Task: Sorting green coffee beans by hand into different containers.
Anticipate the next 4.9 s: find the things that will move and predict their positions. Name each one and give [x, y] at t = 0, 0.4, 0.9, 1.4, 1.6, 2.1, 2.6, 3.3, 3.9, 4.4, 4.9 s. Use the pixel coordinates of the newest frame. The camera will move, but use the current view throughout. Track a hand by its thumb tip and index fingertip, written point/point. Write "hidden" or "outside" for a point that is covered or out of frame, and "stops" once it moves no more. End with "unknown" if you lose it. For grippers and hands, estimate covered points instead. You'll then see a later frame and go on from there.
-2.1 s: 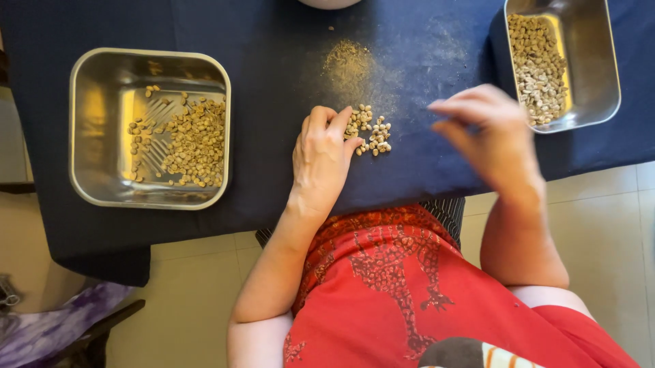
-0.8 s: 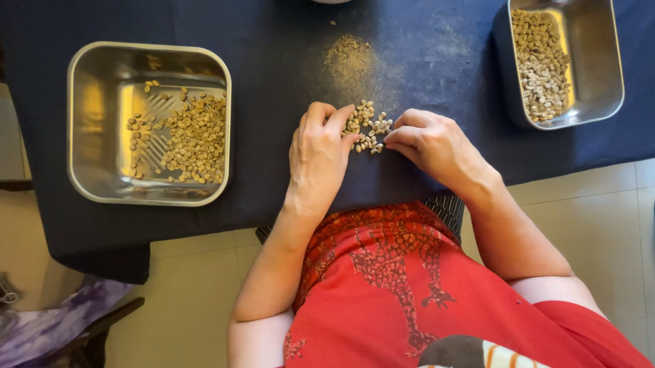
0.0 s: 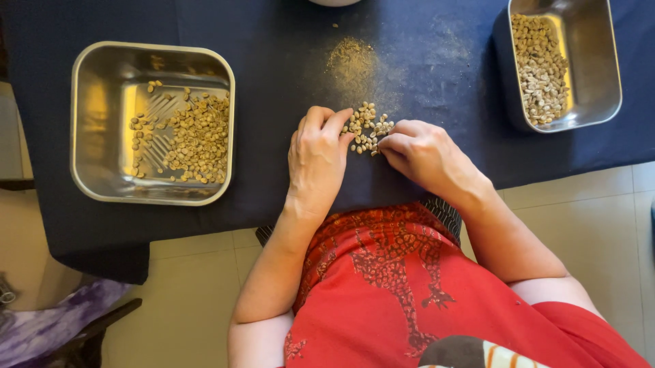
left hand: [351, 139]/[349, 114] [357, 140]/[357, 115] [341, 137]/[346, 110] [345, 139]/[344, 109] [356, 141]/[352, 109] [361, 146]/[348, 116] [364, 130]/[369, 123] [336, 156]/[332, 118] [361, 119]/[360, 109] [351, 125]/[354, 110] [335, 119]/[350, 103]
right hand: [385, 152]/[387, 150] [483, 106]/[472, 106] [376, 138]/[381, 134] [443, 102]/[447, 112] [553, 73]/[558, 71] [365, 142]/[353, 106] [380, 134]/[378, 119] [401, 143]/[397, 123] [375, 124]/[373, 116] [401, 155]/[401, 139] [378, 131]/[380, 123]

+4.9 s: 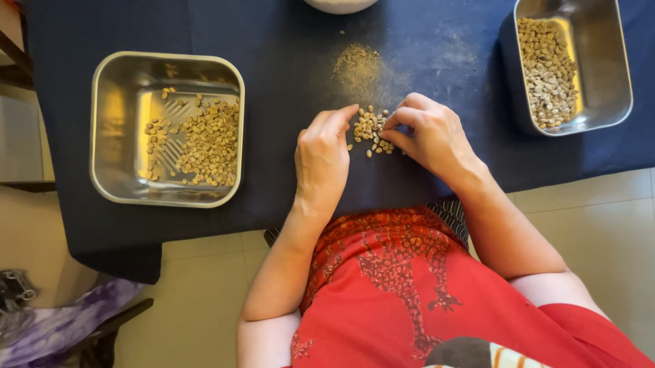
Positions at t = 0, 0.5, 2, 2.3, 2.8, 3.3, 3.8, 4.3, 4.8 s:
left hand: [343, 124]/[358, 107] [355, 138]/[355, 128] [381, 147]/[372, 150] [376, 144]/[372, 154] [371, 139]/[373, 154] [365, 146]/[367, 162] [367, 142]/[371, 153] [358, 146]/[359, 154] [388, 117]/[377, 117]
right hand: [385, 135]/[388, 127] [399, 128]/[399, 123] [385, 152]/[398, 148] [428, 133]/[430, 133] [395, 142]/[396, 141] [380, 138]/[387, 138] [411, 142]/[413, 141] [392, 150]/[388, 147] [407, 123]/[405, 121]

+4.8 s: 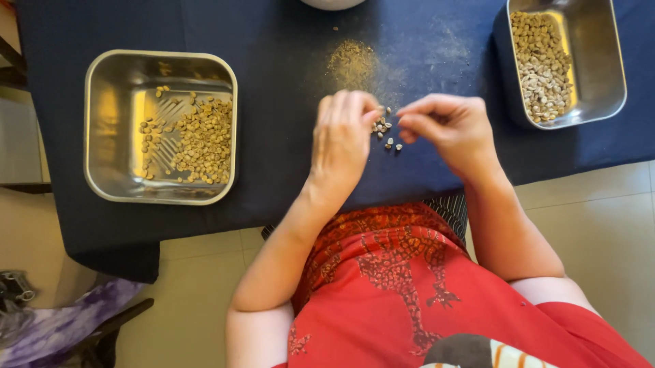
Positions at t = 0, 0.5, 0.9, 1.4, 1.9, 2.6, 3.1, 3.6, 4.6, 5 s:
small pile of green coffee beans: [382, 126] [382, 126] [382, 126] [382, 126] [367, 115] [368, 122] stops
left hand: [382, 113]/[371, 113] [567, 54]/[562, 46] [550, 72]/[551, 80] [349, 168]/[332, 107] [366, 112]/[365, 107] [341, 130]/[344, 104] [342, 144]/[338, 130] [364, 141]/[370, 123] [355, 107]/[366, 97] [358, 136]/[359, 128]
right hand: [401, 118]/[400, 117] [590, 57]/[598, 57] [571, 78]/[572, 62] [400, 153]/[395, 111] [372, 118]/[373, 109] [407, 139]/[406, 124] [391, 140]/[390, 134] [384, 131]/[382, 121] [378, 123]/[386, 123] [383, 127]/[387, 122]

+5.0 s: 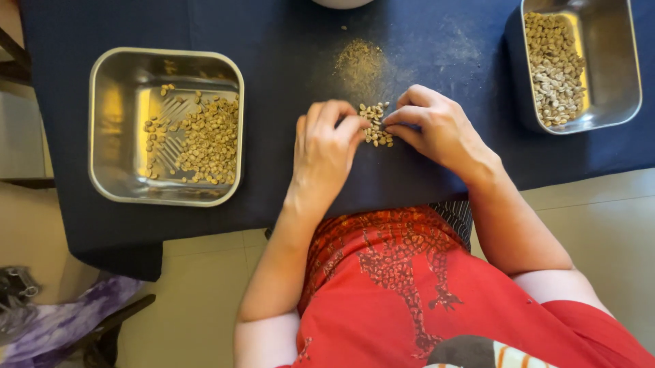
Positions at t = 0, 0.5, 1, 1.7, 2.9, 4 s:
left hand: [364, 137]/[365, 129] [367, 142]/[362, 141] [362, 136]/[358, 139] [382, 155]/[375, 168] [373, 136]/[369, 140] [396, 144]/[387, 151]
right hand: [390, 128]/[394, 123] [389, 132]/[390, 127] [394, 141]/[395, 136] [389, 157]/[389, 153] [388, 137]/[389, 134] [398, 153]/[400, 151]

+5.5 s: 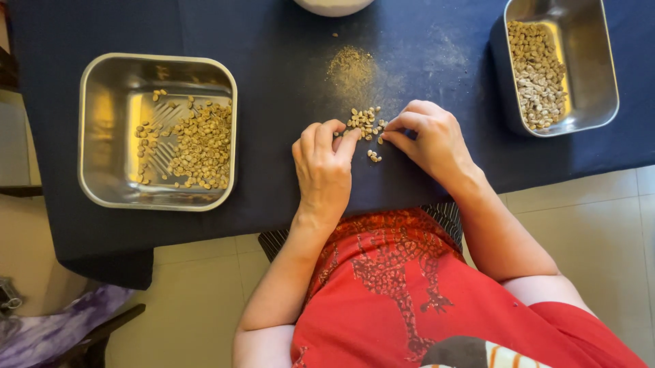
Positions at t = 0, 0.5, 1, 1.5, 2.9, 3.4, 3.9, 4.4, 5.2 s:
left hand: [340, 133]/[359, 134] [347, 132]/[363, 124] [349, 138]/[361, 134] [342, 146]/[337, 126] [345, 128]/[364, 107] [332, 144]/[338, 124] [348, 140]/[350, 134] [364, 137]/[357, 118] [345, 131]/[350, 128]
right hand: [387, 132]/[391, 129] [413, 123]/[414, 126] [478, 83]/[476, 90] [366, 130]/[363, 122] [387, 127]/[378, 116] [352, 155]/[358, 150] [522, 69]/[527, 72] [404, 133]/[402, 125] [385, 157]/[385, 147]

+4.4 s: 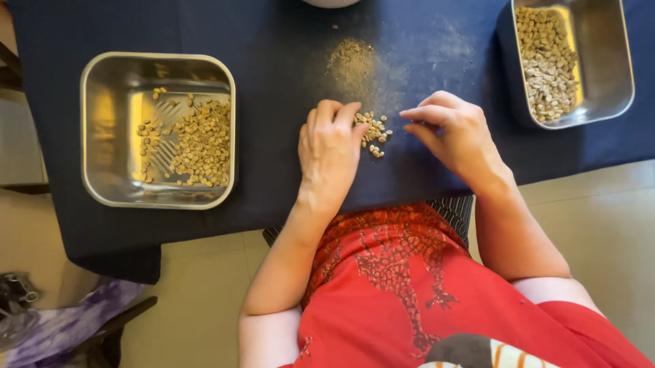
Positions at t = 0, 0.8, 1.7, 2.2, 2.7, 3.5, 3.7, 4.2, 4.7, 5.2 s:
small pile of green coffee beans: [372, 131] [372, 131] [372, 131] [372, 131] [372, 131] [372, 131] [372, 131] [372, 131] [372, 131] [333, 145]
small handful of green coffee beans: hidden hidden hidden hidden hidden [328, 138] [312, 138] [327, 142] [317, 139] [323, 139]
left hand: [366, 131]/[358, 112] [346, 125]/[351, 122] [344, 150]/[336, 116] [372, 147]/[367, 118] [335, 119]/[338, 99] [302, 108]/[328, 89] [277, 113]/[307, 86] [284, 121]/[324, 89] [268, 122]/[305, 85] [279, 117]/[316, 87]
right hand: [407, 126]/[404, 118] [387, 151]/[387, 141] [423, 103]/[426, 111] [415, 153]/[414, 114] [364, 138]/[360, 126] [343, 133]/[338, 123] [357, 158]/[359, 148] [455, 87]/[457, 88] [403, 141]/[391, 124] [384, 142]/[373, 131]

